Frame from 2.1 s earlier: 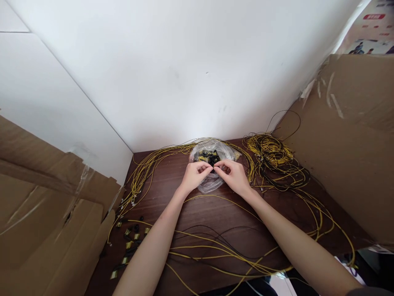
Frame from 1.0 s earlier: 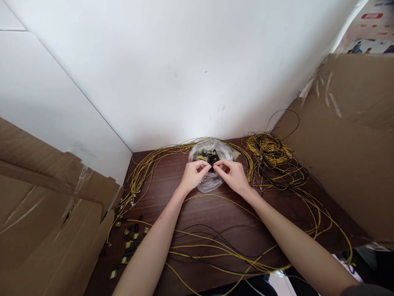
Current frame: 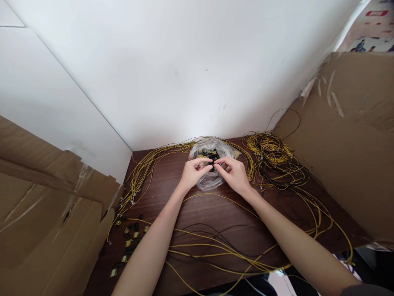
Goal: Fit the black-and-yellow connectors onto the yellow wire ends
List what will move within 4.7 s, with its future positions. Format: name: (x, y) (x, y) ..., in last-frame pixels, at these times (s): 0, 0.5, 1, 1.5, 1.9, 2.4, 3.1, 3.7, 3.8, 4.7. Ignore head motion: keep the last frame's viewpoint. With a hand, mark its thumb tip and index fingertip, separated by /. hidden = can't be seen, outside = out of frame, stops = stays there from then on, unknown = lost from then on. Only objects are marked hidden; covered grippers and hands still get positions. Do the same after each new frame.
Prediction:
left hand: (212, 166)/(212, 162) (210, 164)/(210, 165) (212, 166)/(211, 166) (212, 166)/(210, 167) (212, 166)/(210, 167) (212, 166)/(211, 168) (213, 168)/(212, 169) (212, 168)/(211, 169) stops

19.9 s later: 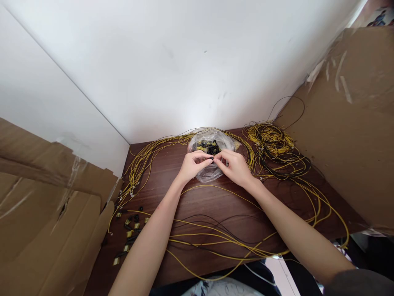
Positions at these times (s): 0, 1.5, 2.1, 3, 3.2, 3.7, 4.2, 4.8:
small black-and-yellow connector: (212, 160) (212, 159) (213, 159) (212, 158) (213, 159) (212, 159) (212, 156) (200, 148)
left hand: (213, 161)/(214, 158) (213, 160)/(214, 158) (213, 160)/(214, 158) (213, 160)/(213, 158) (213, 161)/(213, 158) (213, 160)/(213, 157) (211, 159)/(212, 156) (202, 150)/(202, 147)
right hand: (216, 160)/(215, 163) (218, 160)/(217, 162) (217, 160)/(216, 162) (219, 160)/(219, 163) (218, 160)/(217, 163) (218, 161)/(218, 164) (218, 156)/(215, 157) (228, 143)/(223, 151)

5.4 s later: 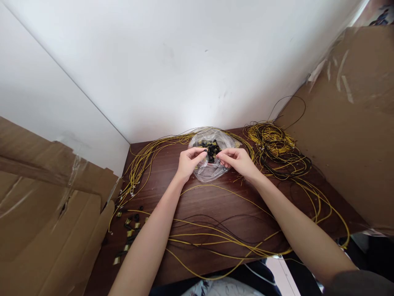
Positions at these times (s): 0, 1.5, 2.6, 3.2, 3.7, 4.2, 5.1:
small black-and-yellow connector: (206, 150) (210, 155) stops
left hand: (207, 154)/(207, 151) (211, 159)/(211, 155) stops

